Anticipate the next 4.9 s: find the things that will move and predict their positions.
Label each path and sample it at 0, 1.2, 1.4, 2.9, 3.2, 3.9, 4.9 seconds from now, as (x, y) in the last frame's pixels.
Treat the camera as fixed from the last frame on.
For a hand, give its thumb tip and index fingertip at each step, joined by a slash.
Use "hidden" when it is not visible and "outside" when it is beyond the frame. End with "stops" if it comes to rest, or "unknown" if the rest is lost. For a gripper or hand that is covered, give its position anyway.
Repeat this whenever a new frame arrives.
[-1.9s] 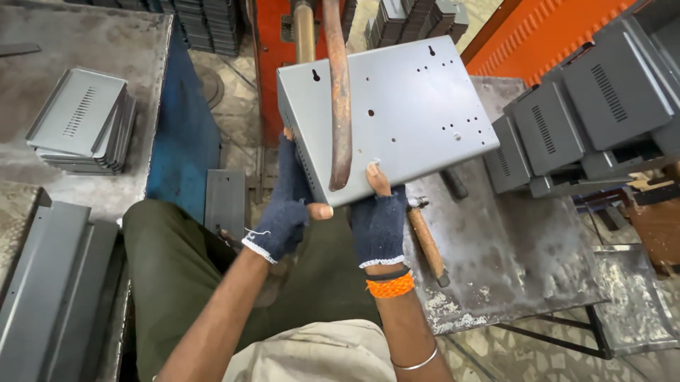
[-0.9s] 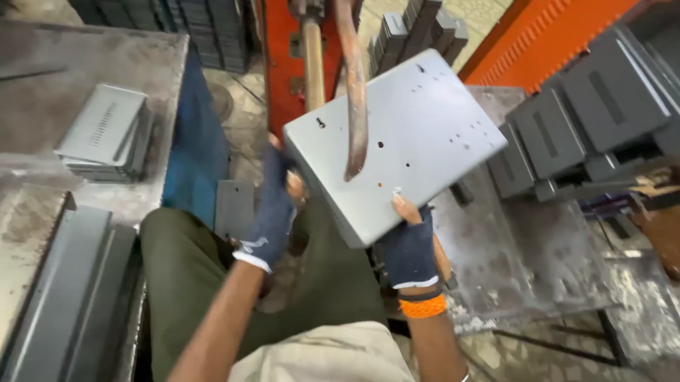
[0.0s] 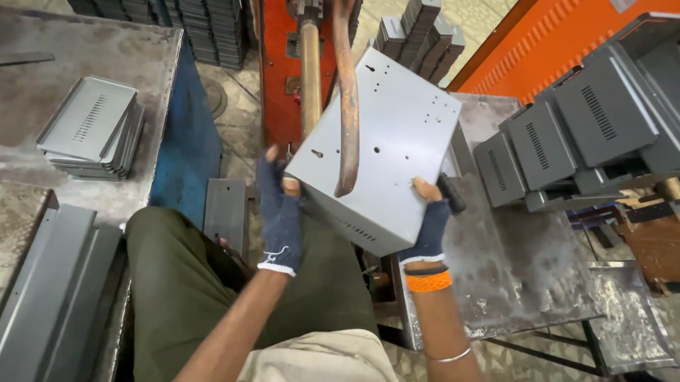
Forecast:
grey sheet-metal enclosure: (377, 154) (360, 123) (357, 123) (390, 154) (394, 153) (390, 142) (315, 127)
left hand: (292, 174)/(275, 154) (310, 183)/(253, 164) (309, 184)/(253, 164) (312, 181)/(327, 157) (315, 185)/(327, 165) (360, 220)/(330, 166) (248, 196)/(230, 159)
right hand: (417, 177)/(410, 172) (379, 162)/(404, 150) (377, 168)/(402, 156) (437, 186)/(428, 177) (427, 197)/(419, 190) (443, 168)/(434, 167) (368, 156)/(355, 147)

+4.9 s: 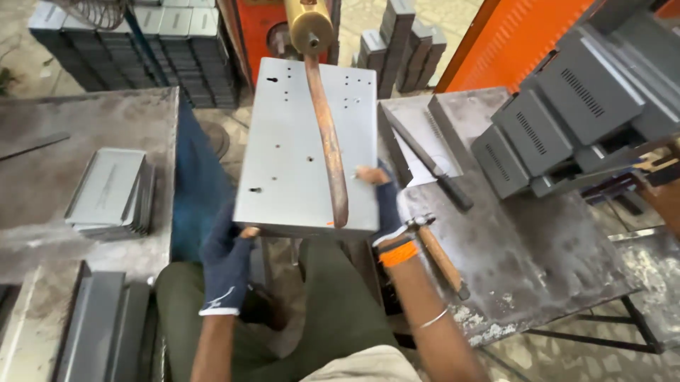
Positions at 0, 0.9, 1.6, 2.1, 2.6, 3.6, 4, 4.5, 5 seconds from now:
grey sheet-metal enclosure: (310, 149) (342, 232) (385, 196) (399, 192) (403, 191) (380, 238) (397, 260) (395, 251) (396, 243)
ball-peen hammer with wooden handle: (438, 254) (438, 254) (438, 254) (438, 254) (438, 254) hidden hidden (468, 321) (399, 376)
left hand: (258, 225)/(235, 193) (328, 197)/(299, 173) (333, 216)/(310, 171) (338, 231)/(315, 182) (339, 226)/(315, 174) (236, 226)/(288, 202) (317, 249)/(318, 279) (324, 258)/(332, 264) (326, 258)/(341, 270)
right hand: (366, 167)/(352, 160) (366, 191)/(369, 184) (358, 162)/(373, 180) (371, 176)/(384, 182) (369, 171)/(385, 182) (373, 200)/(390, 227) (413, 220)/(415, 245) (468, 294)/(464, 297) (381, 361)/(387, 351)

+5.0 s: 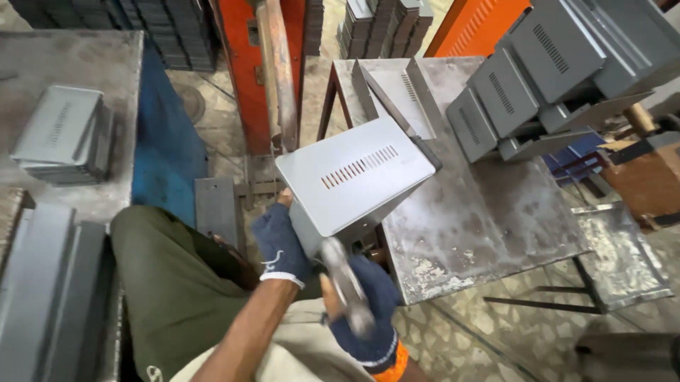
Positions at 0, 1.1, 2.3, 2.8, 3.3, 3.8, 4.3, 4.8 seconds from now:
grey sheet-metal enclosure: (353, 186) (279, 215) (193, 118) (197, 115) (194, 113) (198, 117) (194, 120) (196, 112)
ball-peen hammer with wooden handle: (342, 292) (405, 211) (396, 190) stops
left hand: (282, 197)/(298, 210) (254, 186)/(256, 222) (251, 98)/(236, 114) (256, 105)/(241, 111) (255, 94)/(240, 118) (259, 105)/(244, 113) (259, 104)/(241, 117) (260, 104)/(245, 111)
right hand: (325, 279)/(331, 270) (395, 217)/(403, 204) (293, 165)/(307, 117) (292, 158)/(308, 116) (288, 160)/(303, 120) (288, 160)/(305, 117) (292, 158)/(307, 121) (308, 123)/(299, 100)

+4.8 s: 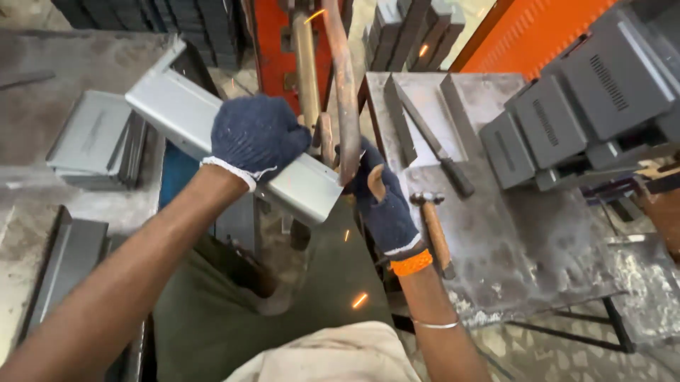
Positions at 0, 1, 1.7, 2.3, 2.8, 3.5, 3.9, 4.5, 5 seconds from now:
grey sheet-metal enclosure: (236, 143) (242, 151) (259, 262) (276, 262) (288, 255) (326, 258) (491, 321) (534, 263) (538, 256)
ball-peen hammer with wooden handle: (437, 232) (437, 232) (448, 272) (418, 319) (417, 307) (429, 218) (442, 230) stops
left hand: (302, 134)/(285, 138) (303, 139)/(283, 148) (284, 210)/(274, 229) (292, 205)/(291, 233) (298, 203)/(292, 233) (320, 215)/(307, 251) (540, 353)/(525, 337) (441, 297)/(441, 292) (148, 230)/(133, 199)
right hand: (356, 164)/(346, 134) (381, 159)/(359, 148) (446, 232)/(438, 235) (412, 271)/(408, 293) (403, 272)/(405, 288) (426, 202)/(421, 183) (620, 294)/(590, 321) (477, 268)/(489, 260) (271, 252)/(273, 244)

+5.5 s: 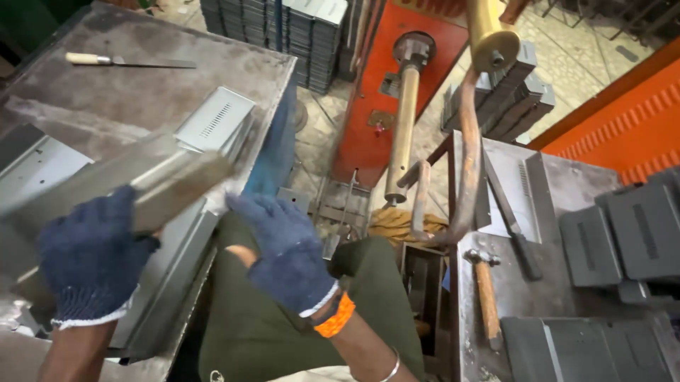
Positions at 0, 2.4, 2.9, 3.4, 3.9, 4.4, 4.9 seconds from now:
stained bent metal panel with holes: (112, 207) (504, 239) (497, 246) (485, 241) (503, 231) (512, 207) (510, 202)
small grey vented plate: (216, 120) (334, 248) (347, 250) (383, 234) (398, 229) (418, 207) (420, 200)
left hand: (148, 240)/(125, 189) (360, 257)/(363, 247) (337, 236)/(368, 252) (386, 217)/(390, 231) (419, 308)/(382, 216) (435, 278)/(401, 185) (429, 269)/(400, 181)
right hand: (231, 250)/(232, 201) (493, 286)/(486, 255) (468, 294)/(472, 266) (462, 298)/(453, 275) (492, 281)/(474, 258) (498, 237)/(493, 231) (493, 236)/(487, 228)

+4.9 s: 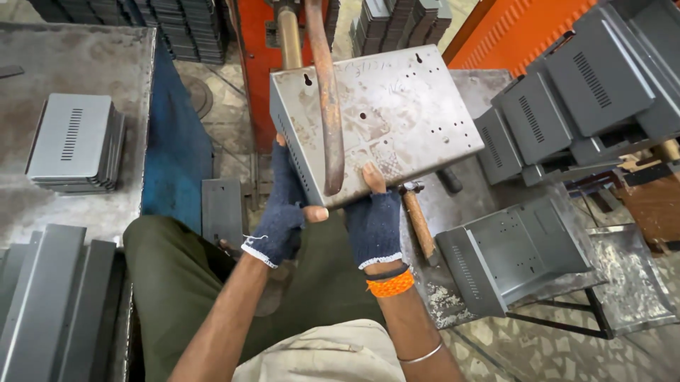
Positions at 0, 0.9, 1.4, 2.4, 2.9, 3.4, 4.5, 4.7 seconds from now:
stained bent metal panel with holes: (377, 122) (364, 145) (375, 135) (371, 133) (376, 134) (374, 113) (311, 109) (309, 113)
small grey vented plate: (294, 149) (312, 215) (354, 216) (356, 216) (364, 225) (377, 201) (292, 200) (290, 202)
left hand: (326, 213)/(274, 135) (253, 157)/(255, 126) (290, 173)/(309, 159) (296, 176)/(305, 160) (300, 179)/(302, 165) (344, 196)/(313, 154) (251, 191)/(216, 145) (242, 191)/(214, 149)
right hand: (369, 162)/(367, 155) (395, 184)/(387, 178) (421, 185)/(403, 183) (425, 183)/(410, 179) (422, 182)/(413, 170) (428, 141)/(419, 138) (375, 146)/(362, 143) (364, 140)/(357, 129)

